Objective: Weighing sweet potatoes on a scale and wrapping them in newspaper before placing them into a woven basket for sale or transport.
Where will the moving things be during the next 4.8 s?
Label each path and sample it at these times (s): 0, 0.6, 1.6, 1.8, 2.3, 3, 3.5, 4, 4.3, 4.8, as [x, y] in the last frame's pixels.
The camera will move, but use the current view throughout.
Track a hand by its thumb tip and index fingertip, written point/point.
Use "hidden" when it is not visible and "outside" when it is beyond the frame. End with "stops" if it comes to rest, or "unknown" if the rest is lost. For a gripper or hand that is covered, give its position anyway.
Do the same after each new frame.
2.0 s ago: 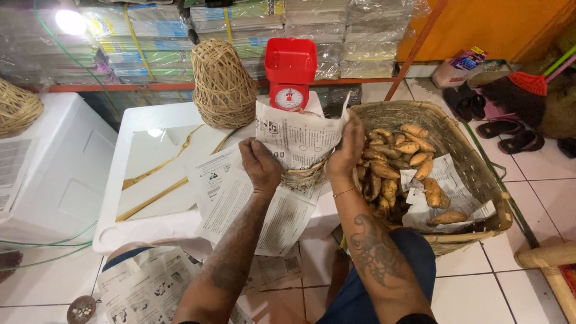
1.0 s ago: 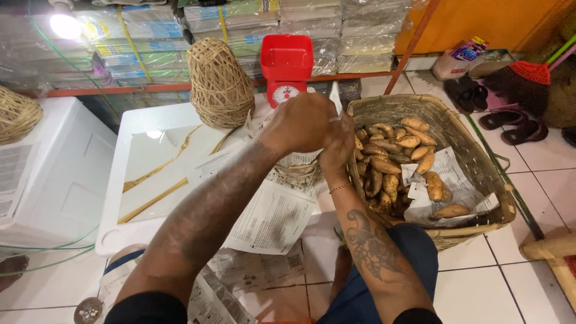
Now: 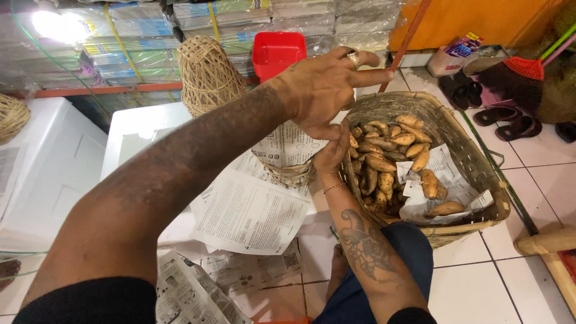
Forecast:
folded newspaper cover sheet: [290, 144] [296, 134] [298, 133] [297, 132] [289, 122] [285, 120] [289, 131] [278, 126] [285, 127] [290, 133]
left hand: [341, 135]/[321, 112] [344, 99]/[332, 104] [348, 92]/[326, 86] [345, 78]/[319, 75] [267, 149]/[250, 138] [254, 131]/[255, 128] [256, 132]/[247, 120] [251, 128]/[253, 139] [254, 129]/[258, 148] [260, 126]/[258, 140]
right hand: [338, 137]/[342, 119] [344, 129]/[331, 112] [330, 125]/[325, 140] [330, 123]/[325, 139] [332, 119]/[324, 135] [326, 118]/[322, 132] [321, 124]/[327, 121] [308, 122]/[316, 111] [314, 112]/[318, 112] [318, 115]/[325, 129]

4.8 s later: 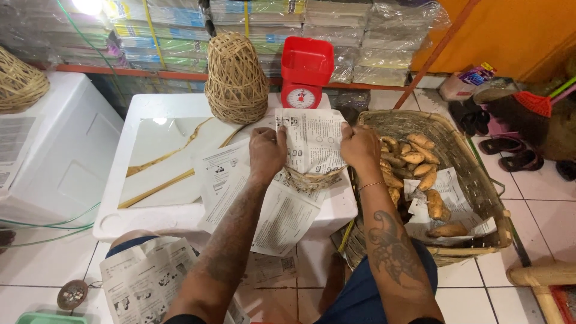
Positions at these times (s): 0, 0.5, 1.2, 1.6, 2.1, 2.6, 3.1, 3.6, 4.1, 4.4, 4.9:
small woven basket: [312, 175] [313, 174] [312, 173] [313, 173] [312, 174] [312, 172] [308, 169] [309, 167] stops
left hand: [284, 129]/[280, 142] [287, 131]/[283, 145] [286, 121]/[282, 132] [284, 117]/[282, 123] [278, 117]/[279, 114] [275, 124]/[288, 117] [284, 127]/[285, 114] [286, 121]/[287, 118] [289, 123]/[286, 121] [292, 120]/[288, 117] [288, 125]/[282, 127]
right hand: [342, 125]/[346, 140] [338, 138]/[341, 150] [340, 120]/[343, 123] [341, 122]/[341, 117] [348, 115]/[351, 109] [347, 119]/[341, 115] [334, 129]/[332, 113] [336, 118]/[335, 114] [337, 128]/[339, 119] [335, 124]/[344, 116] [335, 133]/[333, 128]

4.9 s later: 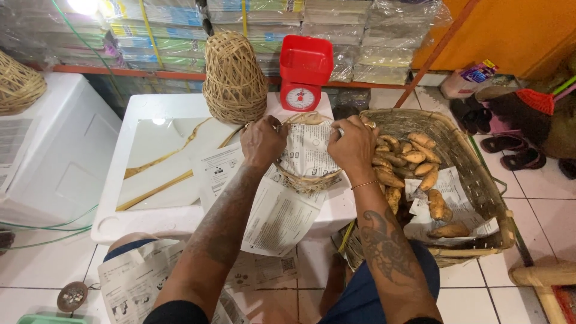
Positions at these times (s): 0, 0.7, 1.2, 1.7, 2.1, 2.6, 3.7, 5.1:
left hand: [288, 127]/[281, 129] [275, 133]/[268, 135] [278, 136]/[277, 136] [289, 137]/[287, 138] [288, 142]/[284, 132] [287, 140]/[289, 132] [297, 140]/[296, 128] [299, 168]/[291, 130]
right hand: [335, 135]/[333, 130] [329, 135]/[333, 130] [330, 140]/[332, 138] [333, 140]/[333, 136] [331, 140]/[331, 133] [330, 141]/[330, 131] [330, 144]/[329, 134] [344, 153]/[343, 149]

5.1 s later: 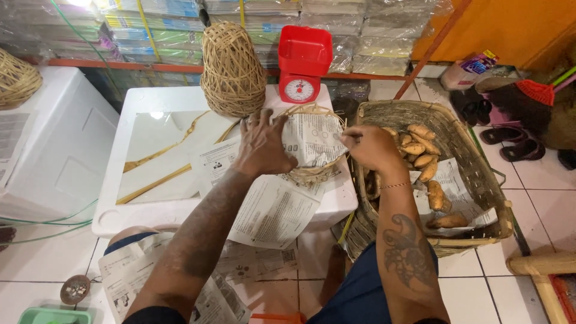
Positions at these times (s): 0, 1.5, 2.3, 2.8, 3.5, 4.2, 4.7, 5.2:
small woven basket: [311, 156] [306, 145] [309, 146] [307, 145] [308, 144] [312, 150] stops
folded newspaper cover sheet: [313, 140] [303, 130] [306, 131] [305, 131] [306, 130] [314, 144] stops
left hand: [298, 159]/[290, 121] [334, 157]/[338, 158] [340, 167]/[340, 160] [334, 169]/[337, 159] [338, 165]/[332, 144] [290, 143]/[287, 127] stops
right hand: [343, 144]/[342, 140] [351, 153]/[347, 145] [352, 158]/[349, 144] [348, 160]/[345, 150] [350, 164]/[340, 159] [341, 159]/[335, 128] [338, 160]/[335, 130] [336, 159]/[334, 128]

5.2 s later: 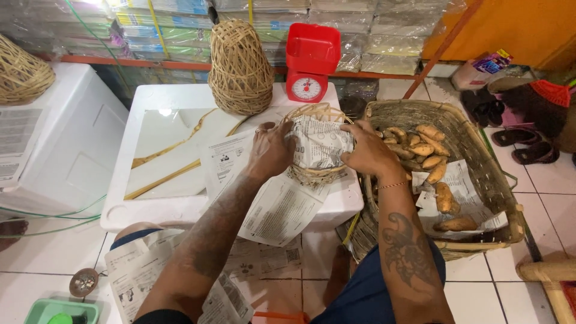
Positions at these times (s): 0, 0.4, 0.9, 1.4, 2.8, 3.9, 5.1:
newspaper sheet with dense text: [275, 202] [275, 202] [275, 202] [272, 199] [268, 184] [277, 173] [277, 173]
newspaper sheet with small pictures: [225, 160] [225, 160] [225, 160] [225, 156] [215, 157] [242, 134] [242, 134]
left hand: [294, 139]/[292, 126] [291, 139]/[291, 133] [285, 137]/[270, 124] [267, 183]/[244, 173] [262, 125]/[254, 124] [285, 132]/[284, 127] [278, 132]/[280, 129]
right hand: [342, 159]/[340, 128] [344, 158]/[340, 129] [341, 152]/[340, 122] [344, 134]/[345, 144] [349, 134]/[353, 142] [351, 131]/[355, 123] [351, 136]/[353, 121]

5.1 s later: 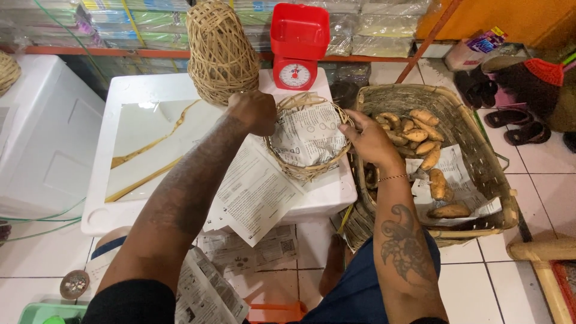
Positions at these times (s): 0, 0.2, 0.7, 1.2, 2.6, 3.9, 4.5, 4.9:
left hand: [266, 124]/[267, 120] [270, 125]/[267, 119] [284, 124]/[275, 124] [297, 124]/[300, 118] [292, 112]/[290, 111] [278, 139]/[271, 119] [283, 145]/[269, 130] [318, 187]/[277, 137]
right hand: [343, 127]/[344, 110] [343, 128]/[345, 112] [340, 128]/[343, 100] [342, 134]/[331, 115] [330, 137]/[330, 111] [334, 121]/[353, 101] [336, 124]/[351, 112] [342, 117]/[342, 124]

